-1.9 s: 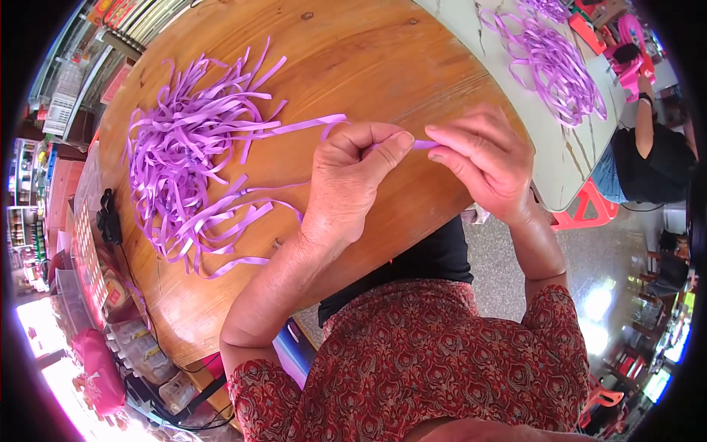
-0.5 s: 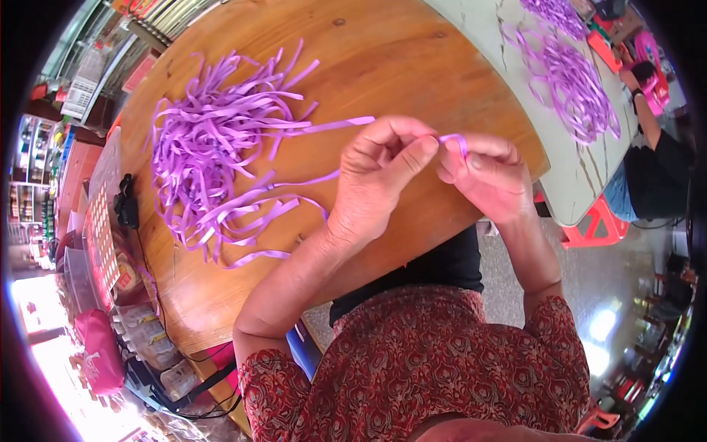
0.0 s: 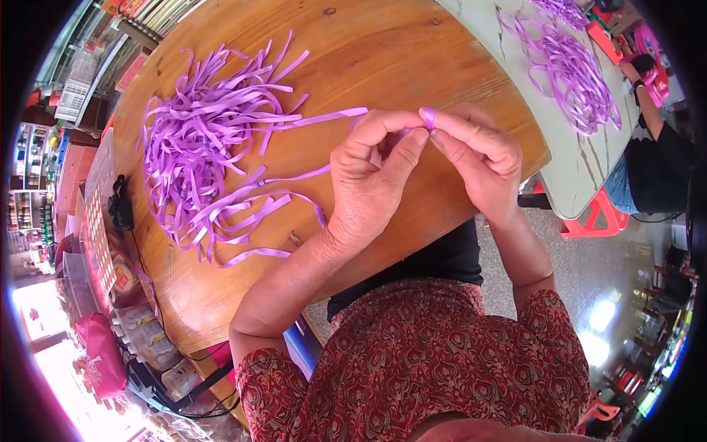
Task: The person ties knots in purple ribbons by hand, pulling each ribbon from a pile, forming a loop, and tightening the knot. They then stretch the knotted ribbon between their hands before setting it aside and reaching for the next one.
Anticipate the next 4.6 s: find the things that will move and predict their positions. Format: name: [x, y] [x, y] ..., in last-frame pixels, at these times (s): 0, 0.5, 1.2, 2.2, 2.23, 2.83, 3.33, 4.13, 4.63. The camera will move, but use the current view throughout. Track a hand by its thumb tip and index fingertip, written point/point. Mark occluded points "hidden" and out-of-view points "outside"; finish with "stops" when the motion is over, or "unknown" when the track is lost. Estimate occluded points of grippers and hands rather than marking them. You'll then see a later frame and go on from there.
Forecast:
purple ribbon with clasp: [426, 117] [420, 122] [414, 133] [414, 122] [415, 122] [415, 125] [422, 130] [424, 136] [425, 136]
left hand: [421, 133]/[421, 121] [422, 136]/[419, 131] [417, 136]/[417, 134] [417, 127]/[412, 128] [417, 128]/[412, 129] [414, 130]/[409, 127] [410, 138]/[412, 123] [410, 139]/[415, 131] [413, 141]/[417, 135]
right hand: [438, 139]/[426, 112] [430, 140]/[428, 122] [440, 142]/[421, 118] [433, 133]/[433, 115] [433, 133]/[432, 116] [434, 128]/[432, 119] [437, 124]/[429, 130] [440, 141]/[435, 128] [437, 142]/[435, 132]

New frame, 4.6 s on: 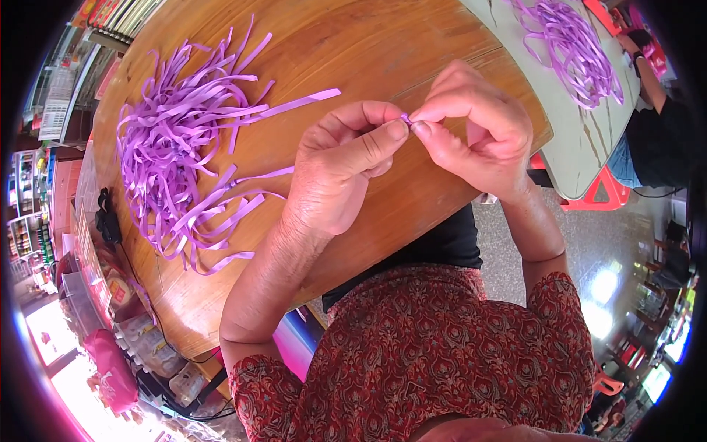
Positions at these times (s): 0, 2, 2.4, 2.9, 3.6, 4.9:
purple ribbon with clasp: [405, 119] [412, 113] [415, 114] [416, 120] [413, 129] [289, 166]
left hand: [392, 126]/[397, 118] [399, 129]/[400, 114] [399, 126]/[397, 115] [403, 127]/[406, 119] [403, 127]/[409, 125] [227, 190]/[222, 177]
right hand: [421, 125]/[417, 114] [423, 116]/[425, 103] [433, 117]/[428, 91] [426, 128]/[423, 104] [423, 148]/[411, 106] [366, 136]/[339, 115]

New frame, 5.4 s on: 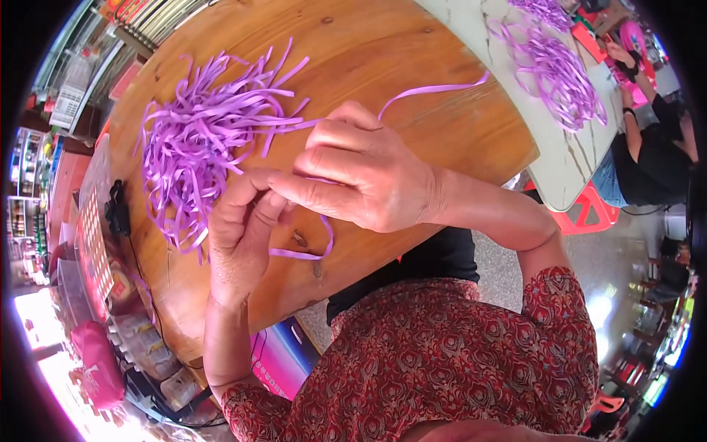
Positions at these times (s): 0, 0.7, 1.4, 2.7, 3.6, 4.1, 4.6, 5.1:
purple ribbon with clasp: [315, 180] [362, 143] [310, 130] [342, 178] [321, 195] [338, 185] [317, 168] [315, 171]
left hand: [281, 191]/[289, 184] [233, 209]/[230, 198] [163, 214]/[162, 207] [211, 204]/[197, 185] [313, 202]/[326, 193] [334, 198]/[334, 183] [314, 181]/[305, 169] [314, 185]/[305, 171]
right hand: [314, 204]/[278, 181] [483, 114]/[481, 105] [542, 95]/[537, 84] [521, 75]/[508, 56] [339, 196]/[317, 170] [350, 192]/[336, 171] [361, 145]/[328, 109] [357, 164]/[337, 119]

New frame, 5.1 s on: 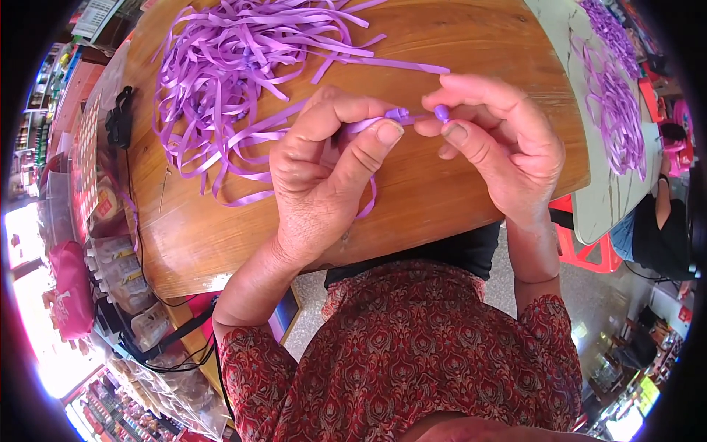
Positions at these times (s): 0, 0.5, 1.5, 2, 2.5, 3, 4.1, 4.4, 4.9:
purple ribbon with clasp: [402, 116] [409, 117] [420, 127] [421, 141] [432, 155] [438, 168] [442, 169] [440, 158] [440, 173]
left hand: [394, 133]/[391, 112] [398, 135]/[396, 115] [407, 144]/[404, 127] [411, 153]/[410, 132] [424, 173]/[424, 143] [417, 184]/[423, 150] [422, 178]/[417, 145] [420, 171]/[421, 139] [423, 191]/[420, 162]
right hand: [455, 126]/[451, 66] [447, 121]/[431, 98] [432, 133]/[433, 102] [435, 148]/[436, 125] [441, 162]/[435, 134] [453, 177]/[446, 149] [454, 191]/[450, 161] [448, 173]/[450, 140] [451, 185]/[452, 153]

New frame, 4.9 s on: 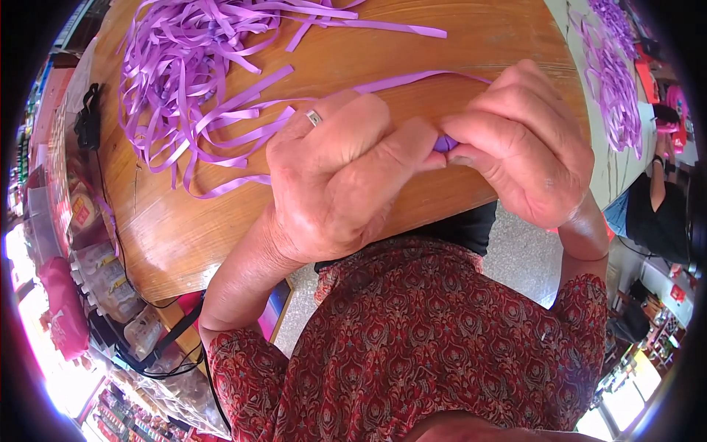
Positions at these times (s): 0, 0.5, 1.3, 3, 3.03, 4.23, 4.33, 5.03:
purple ribbon with clasp: [444, 144] [395, 81] [408, 105] [565, 126] [562, 122] [512, 99] [499, 99] [457, 96]
left hand: [423, 165]/[420, 131] [416, 196]/[444, 180] [399, 121]/[388, 92] [452, 192]/[427, 134] [461, 184]/[433, 125] [492, 105]/[495, 79] [482, 108]/[487, 87] [445, 119]/[449, 87]
right hand: [457, 157]/[460, 119] [455, 186]/[461, 196] [527, 71]/[510, 88] [605, 160]/[628, 118] [597, 150]/[618, 111] [534, 108]/[557, 87] [527, 105]/[547, 85] [476, 113]/[486, 67]

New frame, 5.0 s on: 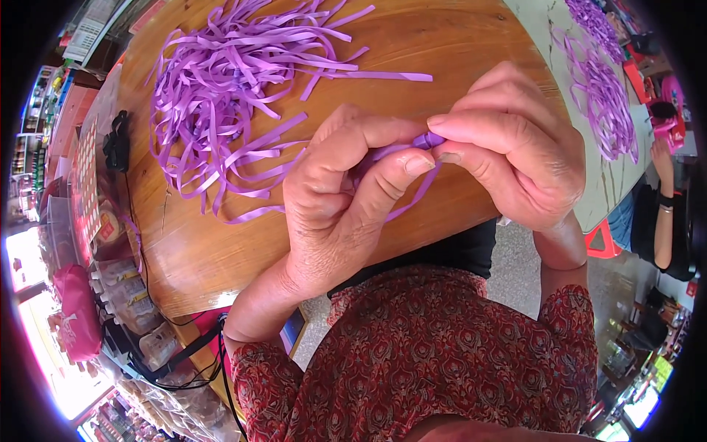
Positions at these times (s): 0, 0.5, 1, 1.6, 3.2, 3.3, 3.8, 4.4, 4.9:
purple ribbon with clasp: [428, 141] [428, 147] [424, 153] [436, 167] [417, 149] [423, 147] [435, 217] [486, 135] [557, 105]
left hand: [420, 160]/[422, 135] [421, 173]/[417, 146] [414, 164]/[415, 141] [422, 183]/[418, 151] [405, 161]/[403, 145] [400, 163]/[400, 146] [423, 160]/[424, 149] [315, 60]/[325, 59] [404, 130]/[399, 108]
right hand: [445, 153]/[445, 118] [443, 162]/[439, 125] [437, 172]/[433, 127] [439, 205]/[445, 148] [449, 161]/[448, 130] [449, 161]/[449, 132] [466, 170]/[469, 135] [633, 209]/[650, 193] [648, 150]/[653, 127]

